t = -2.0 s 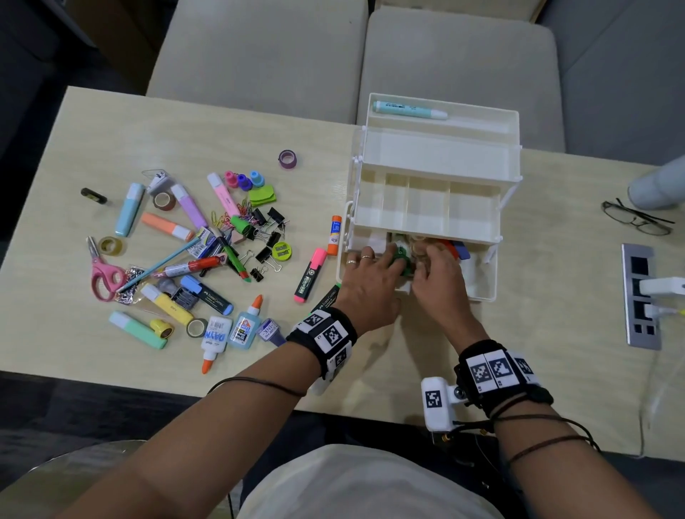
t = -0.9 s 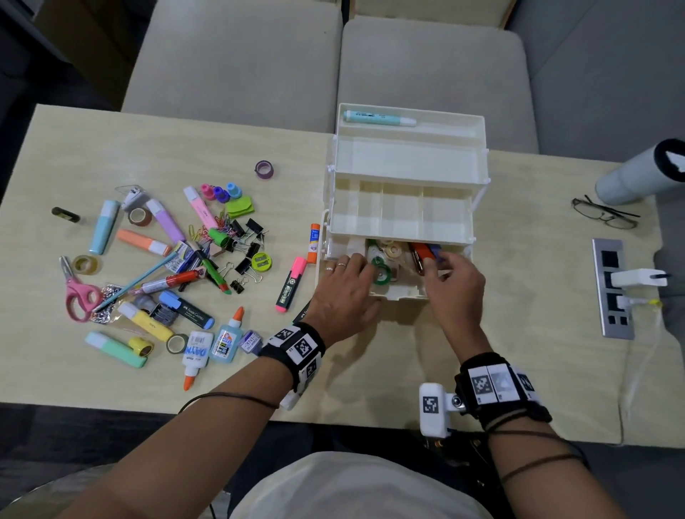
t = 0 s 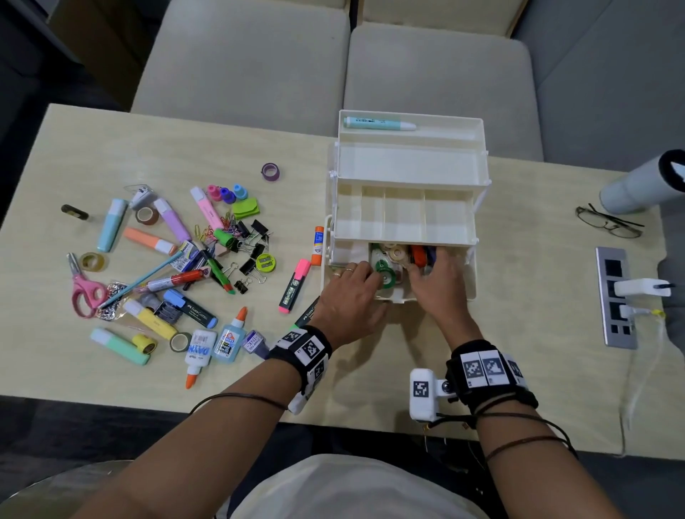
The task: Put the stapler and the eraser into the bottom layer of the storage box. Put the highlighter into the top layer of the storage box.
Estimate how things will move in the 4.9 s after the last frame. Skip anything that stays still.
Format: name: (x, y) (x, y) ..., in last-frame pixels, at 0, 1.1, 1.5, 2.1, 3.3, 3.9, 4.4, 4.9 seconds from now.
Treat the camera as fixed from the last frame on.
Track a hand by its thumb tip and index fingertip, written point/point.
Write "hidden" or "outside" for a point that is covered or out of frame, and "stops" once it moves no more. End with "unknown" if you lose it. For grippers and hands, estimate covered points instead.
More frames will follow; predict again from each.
red-capped marker: (179, 279) (179, 279) (179, 279) (179, 279) (192, 277) (245, 243) (335, 196) (430, 115)
grey translucent correction tape: (161, 307) (161, 307) (161, 307) (159, 305) (224, 279) (398, 223) (412, 213) (416, 212)
left hand: (386, 306)/(374, 288) (227, 342)/(230, 338) (104, 369)/(107, 364) (88, 363)/(93, 354) (159, 287)/(165, 277) (223, 255)/(223, 244) (322, 206)/(325, 193) (422, 113)/(426, 107)
right hand: (411, 266)/(426, 254) (299, 283)/(294, 278) (215, 308)/(212, 304) (145, 317)/(159, 305) (214, 292)/(221, 278) (384, 220)/(391, 214) (404, 215)/(415, 209) (411, 213)/(430, 214)

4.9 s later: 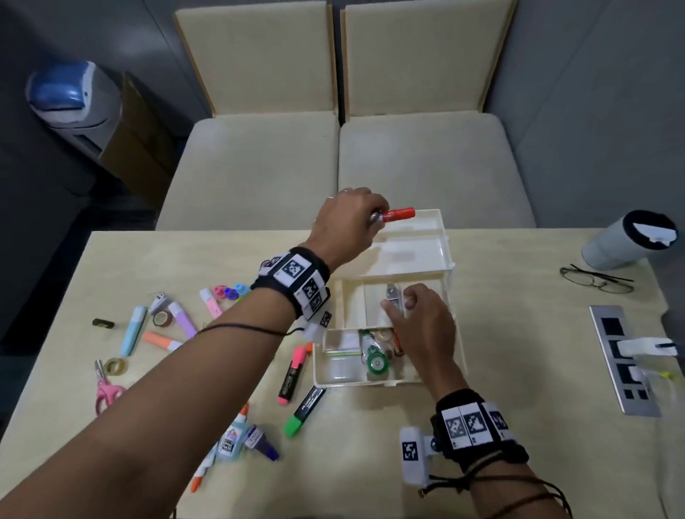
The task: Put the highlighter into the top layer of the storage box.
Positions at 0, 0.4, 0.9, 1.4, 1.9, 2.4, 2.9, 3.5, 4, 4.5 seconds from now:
red-capped marker: (393, 215) (423, 221) (414, 222) stops
lime green eraser: (246, 302) (246, 302) (246, 302) (246, 302) (244, 302) (240, 305) (238, 358) (298, 358) (335, 334) hidden
pastel orange highlighter: (161, 340) (161, 340) (161, 340) (161, 340) (161, 340) (161, 340) (175, 342) (171, 325) (257, 321) (302, 273)
left hand: (380, 220)/(384, 214) (413, 220)/(414, 215) (347, 250)/(355, 243) (180, 392)/(189, 386) (103, 436)/(110, 430) (116, 398)/(125, 393) (138, 348)/(158, 332) (145, 334)/(149, 335) (226, 334)/(231, 343) (283, 273)/(288, 289)
right hand: (388, 301)/(405, 300) (422, 318)/(430, 309) (373, 321)/(370, 316) (247, 337)/(248, 335) (236, 304)/(260, 296) (238, 311)/(242, 311) (247, 354)/(245, 352) (310, 363)/(312, 361) (341, 343)/(351, 332) (346, 345)/(339, 353)

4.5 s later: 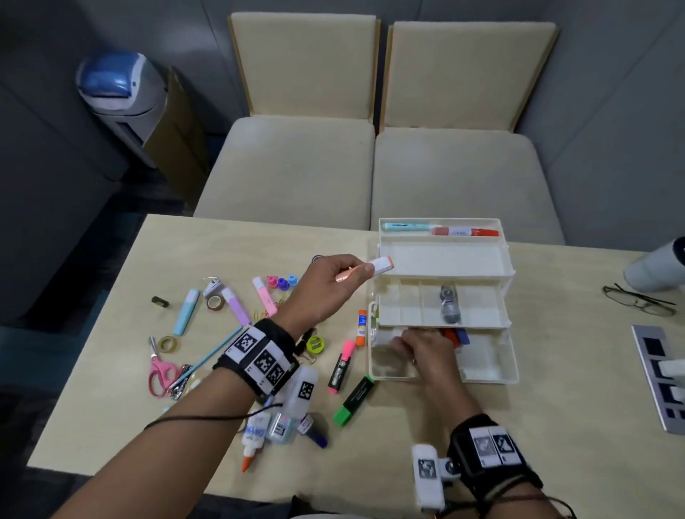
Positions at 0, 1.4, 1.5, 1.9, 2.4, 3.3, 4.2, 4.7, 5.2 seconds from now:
pastel orange highlighter: (367, 269) (406, 243) (412, 243) stops
pastel blue highlighter: (186, 312) (186, 312) (186, 312) (187, 304) (198, 302) (265, 282) (421, 256) (424, 257) (409, 256)
pastel purple highlighter: (236, 306) (236, 306) (236, 306) (232, 301) (242, 303) (334, 273) (472, 252) (462, 245) (468, 246)
left hand: (369, 264)/(369, 280) (256, 306)/(261, 298) (223, 316)/(227, 309) (176, 322)/(174, 311) (192, 319)/(183, 312) (253, 307)/(255, 279) (393, 257)/(398, 261) (403, 256)/(406, 260) (303, 307)/(306, 300)
right hand: (404, 341)/(400, 348) (398, 252)/(402, 240) (352, 262)/(351, 257) (227, 316)/(233, 308) (233, 318)/(239, 311) (332, 280)/(320, 269) (478, 257)/(472, 244) (469, 255)/(464, 245) (384, 250)/(377, 246)

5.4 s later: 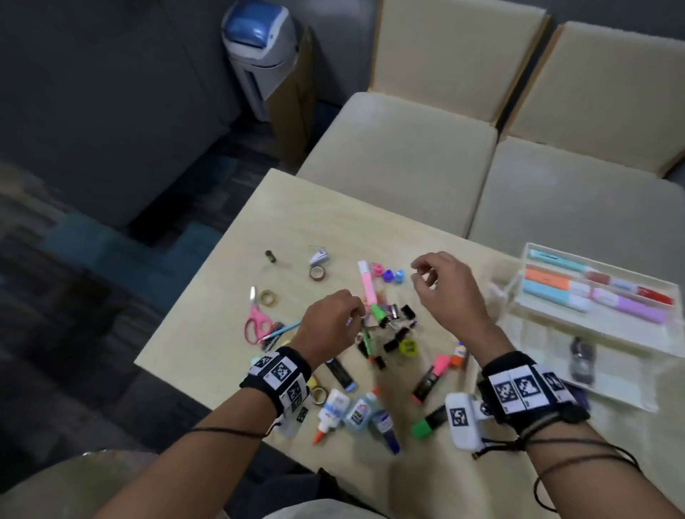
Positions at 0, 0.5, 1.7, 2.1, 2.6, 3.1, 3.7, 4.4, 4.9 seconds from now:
small lavender stapler: (318, 257) (315, 259) (390, 325) (592, 429) (577, 431) (578, 433) (575, 434) stops
small black and gold cylinder: (270, 256) (270, 256) (353, 291) (458, 367) (492, 390) (487, 395) stops
black highlighter with blue cap: (340, 373) (340, 373) (340, 373) (340, 373) (340, 373) (340, 373) (340, 373) (340, 373) (329, 358)
left hand: (357, 320)/(361, 318) (270, 333)/(278, 330) (358, 300)/(360, 296) (457, 373)/(462, 374) (492, 394)/(495, 394) (489, 398)/(495, 397) (476, 390)/(489, 399) (338, 385)/(348, 384) (248, 384)/(271, 373)
right hand: (417, 275)/(411, 268) (326, 266)/(310, 255) (393, 326)/(403, 298) (606, 437)/(604, 418) (589, 446)/(592, 447) (611, 448)/(607, 459) (566, 428)/(558, 423) (377, 385)/(376, 382) (329, 373)/(338, 367)

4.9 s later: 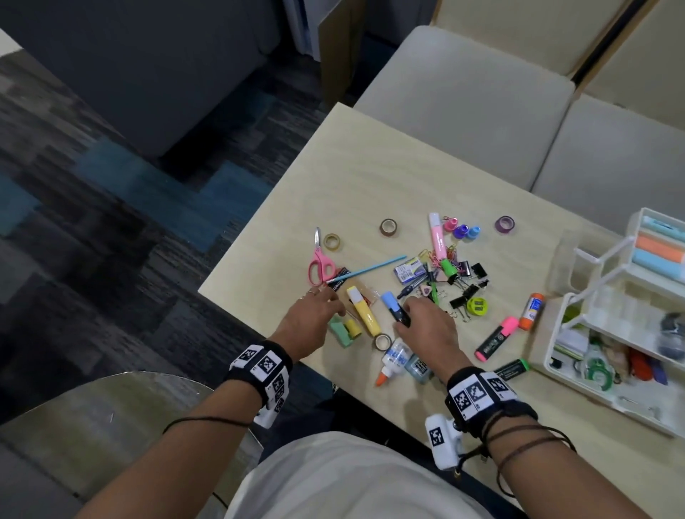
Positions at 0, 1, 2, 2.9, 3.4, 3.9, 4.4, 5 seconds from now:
pastel mint green highlighter: (339, 331) (487, 271) outside outside stops
black highlighter with blue cap: (396, 308) (546, 301) outside outside stops
pastel pink highlighter: (437, 235) (437, 235) (437, 235) (437, 235) (437, 235) (436, 230) (437, 228) (527, 322)
left hand: (316, 324)/(338, 316) (484, 268)/(493, 268) outside outside (565, 287)/(571, 281) (352, 299)/(362, 295) (325, 297)/(335, 293) (489, 333)/(485, 325)
right hand: (397, 322)/(408, 317) (545, 315)/(557, 285) outside outside (625, 324)/(624, 322) (444, 248)/(447, 249) (436, 247)/(443, 239) (519, 337)/(531, 332)

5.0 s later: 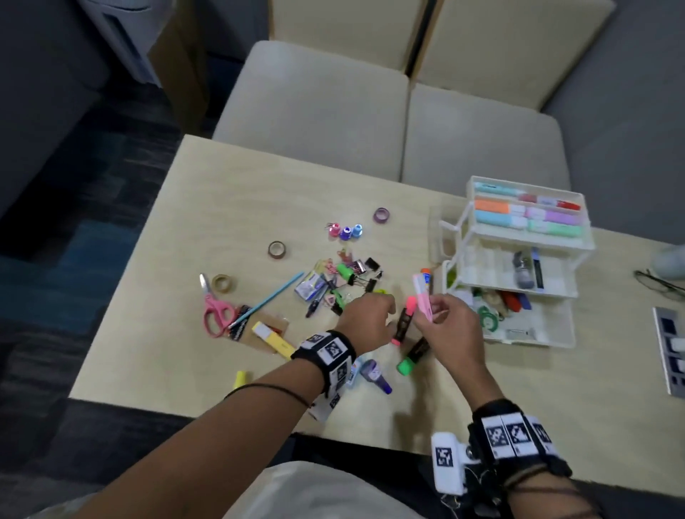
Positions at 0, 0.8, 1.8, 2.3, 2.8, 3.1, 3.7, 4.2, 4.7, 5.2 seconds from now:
pastel pink highlighter: (423, 297) (524, 288) (540, 239) (549, 239) stops
black highlighter with pink cap: (404, 321) (409, 305) (501, 293) (568, 283) (550, 266) stops
pastel yellow highlighter: (274, 340) (274, 340) (274, 340) (274, 340) (274, 340) (274, 340) (284, 350) (279, 344) (318, 283) (464, 213)
black highlighter with green cap: (413, 356) (413, 356) (413, 356) (413, 356) (413, 356) (413, 356) (413, 356) (406, 365) (404, 326) (495, 320)
left hand: (394, 321)/(390, 314) (424, 315)/(401, 315) (527, 297)/(505, 290) (569, 334)/(565, 307) (448, 333)/(452, 322) (306, 327)/(323, 323) (249, 352)/(278, 335) (263, 347)/(275, 334) (314, 283)/(309, 261) (476, 227)/(481, 219)
right hand: (417, 316)/(425, 308) (534, 308)/(540, 294) (584, 255)/(581, 247) (574, 276)/(570, 294) (557, 264)/(552, 268) (555, 281)/(561, 280) (372, 339)/(356, 334) (421, 362)/(401, 349) (412, 335)/(404, 320) (504, 323)/(501, 310)

